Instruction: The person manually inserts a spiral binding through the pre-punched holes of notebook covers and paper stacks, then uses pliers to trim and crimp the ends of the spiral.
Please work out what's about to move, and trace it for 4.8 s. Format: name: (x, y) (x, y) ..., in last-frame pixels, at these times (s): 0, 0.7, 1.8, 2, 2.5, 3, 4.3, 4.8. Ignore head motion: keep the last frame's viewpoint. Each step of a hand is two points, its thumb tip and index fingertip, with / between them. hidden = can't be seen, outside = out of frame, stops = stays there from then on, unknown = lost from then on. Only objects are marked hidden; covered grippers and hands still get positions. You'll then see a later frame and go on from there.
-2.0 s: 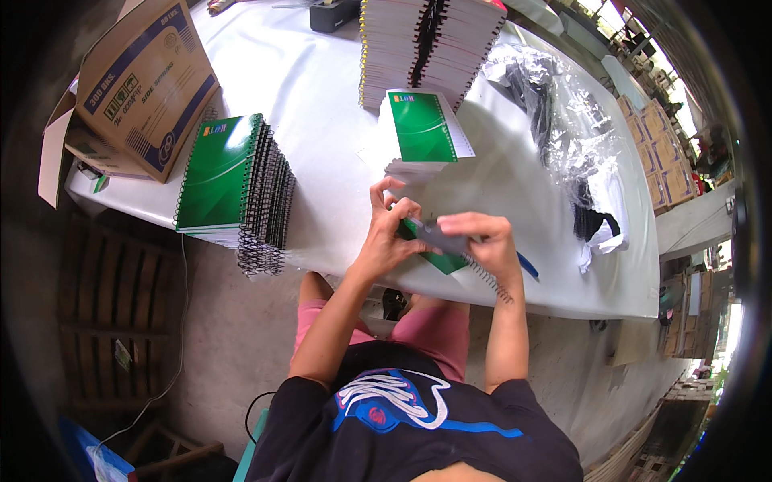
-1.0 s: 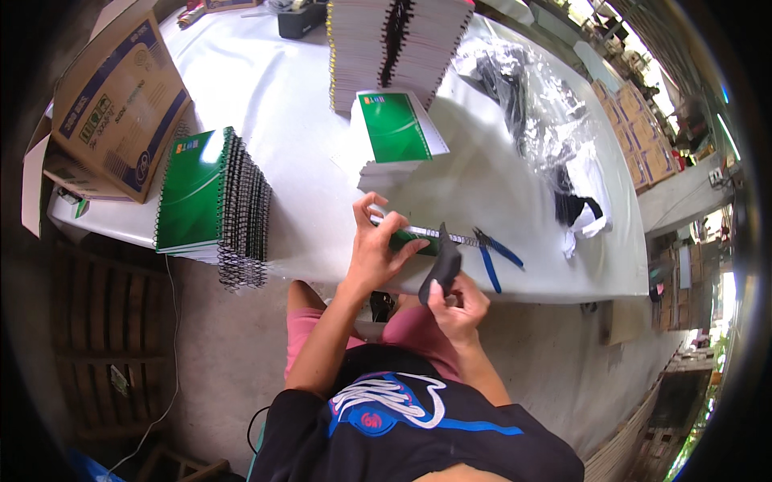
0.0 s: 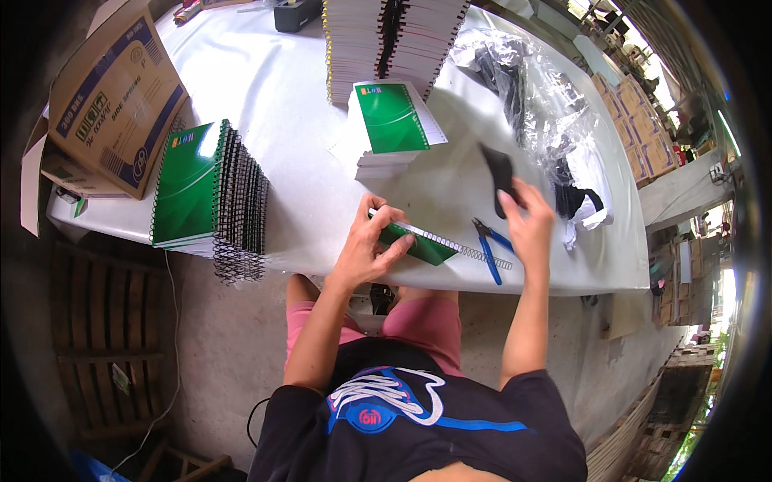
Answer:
black rubber pad: (501, 178) (457, 186) (465, 185) (507, 222) (452, 251) (440, 236) (455, 168) (455, 168)
blue-handled pliers: (490, 243) (490, 243) (490, 243) (490, 243) (490, 243) (490, 243) (459, 248) (449, 250)
green notebook: (416, 240) (404, 234) (413, 242) (419, 245) (411, 246) (427, 251) (432, 223) (436, 225)
black spiral coil: (458, 247) (430, 232) (451, 256) (451, 257) (460, 274) (460, 261) (456, 208) (461, 217)
left hand: (413, 242)/(402, 221) (409, 240)/(397, 221) (423, 253)/(400, 219) (428, 252)/(402, 219) (423, 256)/(400, 225) (424, 253)/(404, 224) (416, 233)/(415, 218) (414, 230)/(417, 205)
right hand: (503, 193)/(507, 180) (424, 240)/(424, 229) (475, 210)/(474, 191) (487, 233)/(483, 216) (444, 249)/(442, 240) (445, 234)/(440, 227) (440, 268)/(445, 235) (440, 257)/(456, 235)

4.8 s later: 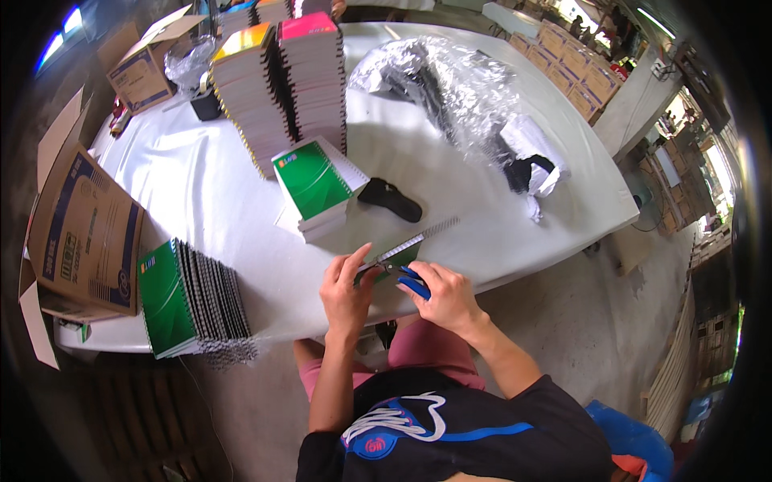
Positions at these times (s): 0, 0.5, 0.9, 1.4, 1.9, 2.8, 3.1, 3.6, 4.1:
black rubber pad: (391, 199) (391, 199) (391, 200) (384, 267) (376, 259) (401, 193) stops
blue-handled pliers: (409, 277) (462, 214) (462, 214) (462, 214) (462, 214) (479, 214) (400, 282) (388, 309) (448, 248)
green notebook: (392, 258) (375, 286) (372, 293) (395, 281) (400, 282) (382, 250) (376, 247) (376, 238) (348, 258)
black spiral coil: (413, 241) (405, 287) (410, 288) (417, 281) (409, 277) (391, 239) (382, 239) (385, 234) (345, 231)
left hand: (374, 269)/(366, 248) (360, 271)/(355, 271) (391, 292)/(355, 273) (401, 285)/(350, 259) (404, 288)/(353, 259) (368, 265)/(359, 248) (367, 270)/(356, 252) (363, 274)/(347, 257) (292, 286)/(280, 265)
right hand: (406, 285)/(414, 260) (423, 230)/(422, 193) (415, 215)/(404, 191) (397, 268)/(384, 261) (382, 258)/(371, 252) (470, 231)/(476, 204) (397, 303)/(389, 271) (402, 307)/(375, 292) (434, 258)/(440, 220)

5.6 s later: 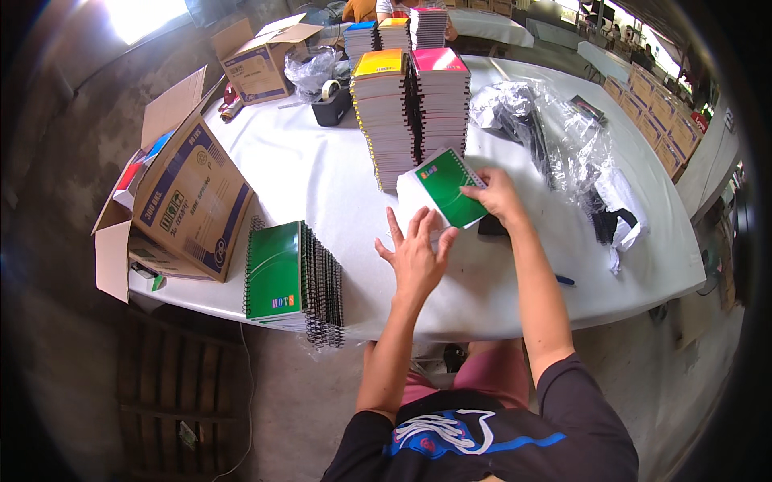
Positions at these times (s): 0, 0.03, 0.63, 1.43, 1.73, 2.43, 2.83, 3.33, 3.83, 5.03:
green notebook: (452, 189) (455, 188) (451, 190) (442, 180) (440, 176) (472, 280) (467, 280) (455, 275) (456, 288) (466, 291)
black spiral coil: hidden hidden hidden hidden hidden hidden hidden hidden (518, 277) (516, 304)
left hand: (454, 234)/(429, 210) (448, 228)/(424, 207) (429, 210)/(401, 180) (433, 176)/(401, 153) (401, 168)/(408, 154) (459, 287)/(467, 267) (465, 288)/(462, 271) (487, 277)/(464, 264) (490, 286)/(465, 275) (485, 295)/(465, 281)
right hand: (459, 189)/(470, 185) (461, 190)/(470, 185) (461, 194)/(470, 185) (455, 184)/(465, 175) (462, 185)/(473, 159) (581, 229)/(584, 209) (597, 222)/(597, 208) (589, 242)/(578, 214) (512, 279)/(507, 272) (513, 265)/(500, 249)

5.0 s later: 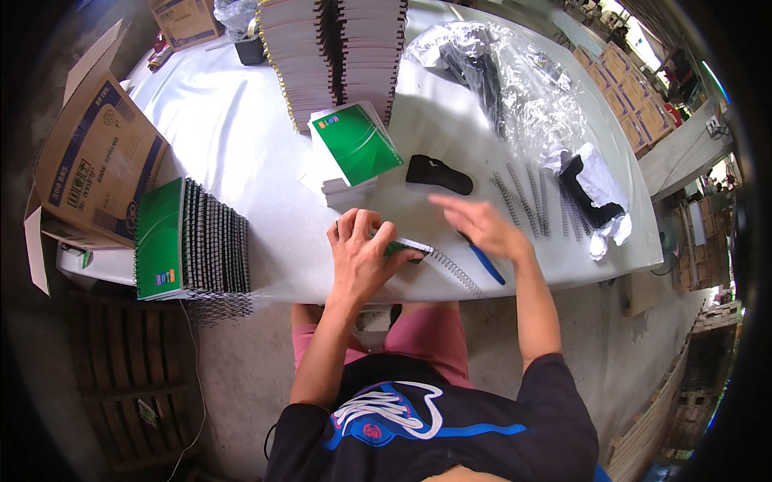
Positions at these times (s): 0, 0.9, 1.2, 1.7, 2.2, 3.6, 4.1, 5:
black rubber pad: (439, 175) (423, 267) (435, 245) (442, 255) (385, 236) (413, 201) stops
blue-handled pliers: (485, 259) (485, 259) (485, 259) (485, 259) (485, 259) (412, 274) (401, 273) (441, 268)
green notebook: (396, 246) (392, 260) (394, 259) (406, 259) (409, 258) (381, 231) (379, 239) (369, 227)
black spiral coil: (451, 268) (443, 281) (432, 275) (437, 272) (416, 258) (378, 223) (382, 232) (368, 221)
left hand: (415, 254)/(391, 236) (418, 278)/(388, 254) (415, 275)/(382, 249) (416, 274)/(365, 223) (413, 274)/(361, 220) (364, 244)/(332, 224) (373, 250)/(321, 224) (348, 250)/(291, 234)
right hand: (451, 220)/(436, 202) (437, 264)/(430, 254) (431, 253)/(423, 241) (420, 246)/(411, 234) (399, 240)/(387, 229) (400, 293)/(399, 260) (393, 294)/(391, 259) (437, 286)/(436, 257)

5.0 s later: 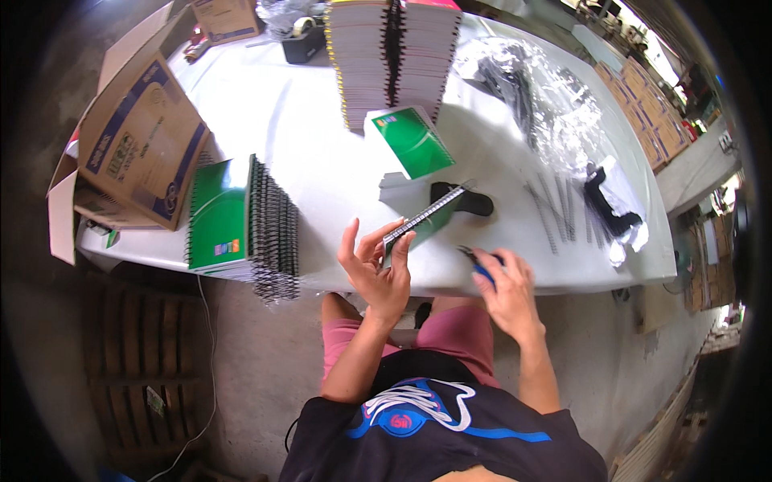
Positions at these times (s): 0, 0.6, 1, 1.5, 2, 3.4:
blue-handled pliers: (481, 264) (529, 256) stops
green notebook: (422, 219) (285, 173) (250, 114) (220, 207) stops
black spiral coil: (426, 212) (244, 137) (209, 128) (236, 203) (236, 203) hidden
left hand: (404, 238)/(354, 219) (191, 317)/(137, 311) (204, 260)/(186, 237) (225, 252)/(191, 231) (279, 370)/(205, 344) (415, 169)/(408, 134)
right hand: (478, 280)/(478, 253) (330, 124)/(328, 87) (208, 93)/(182, 64) (241, 146)/(236, 117) (431, 119)/(440, 91) (448, 127)/(435, 140)

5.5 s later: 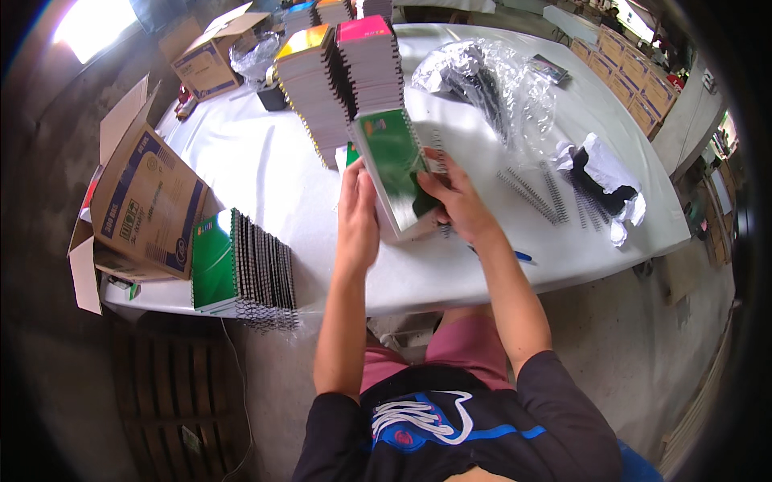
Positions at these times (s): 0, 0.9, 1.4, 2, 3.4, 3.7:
black rubber pad: (435, 215) (435, 215) (435, 215) (435, 215) (474, 265) (457, 276)
green notebook: (397, 169) (412, 266) stops
black spiral coil: hidden hidden (471, 253) (468, 262) (467, 282) (488, 288)
left hand: (367, 174)/(367, 155) (444, 269)/(420, 249) (444, 266)/(423, 252) (446, 267)/(421, 250) (443, 282)/(414, 264) (438, 279)/(406, 258)
right hand: (421, 172)/(420, 153) (472, 258)/(469, 219) (464, 255)/(460, 244) (459, 271)/(456, 258) (467, 264)/(449, 257) (454, 268)/(445, 262)

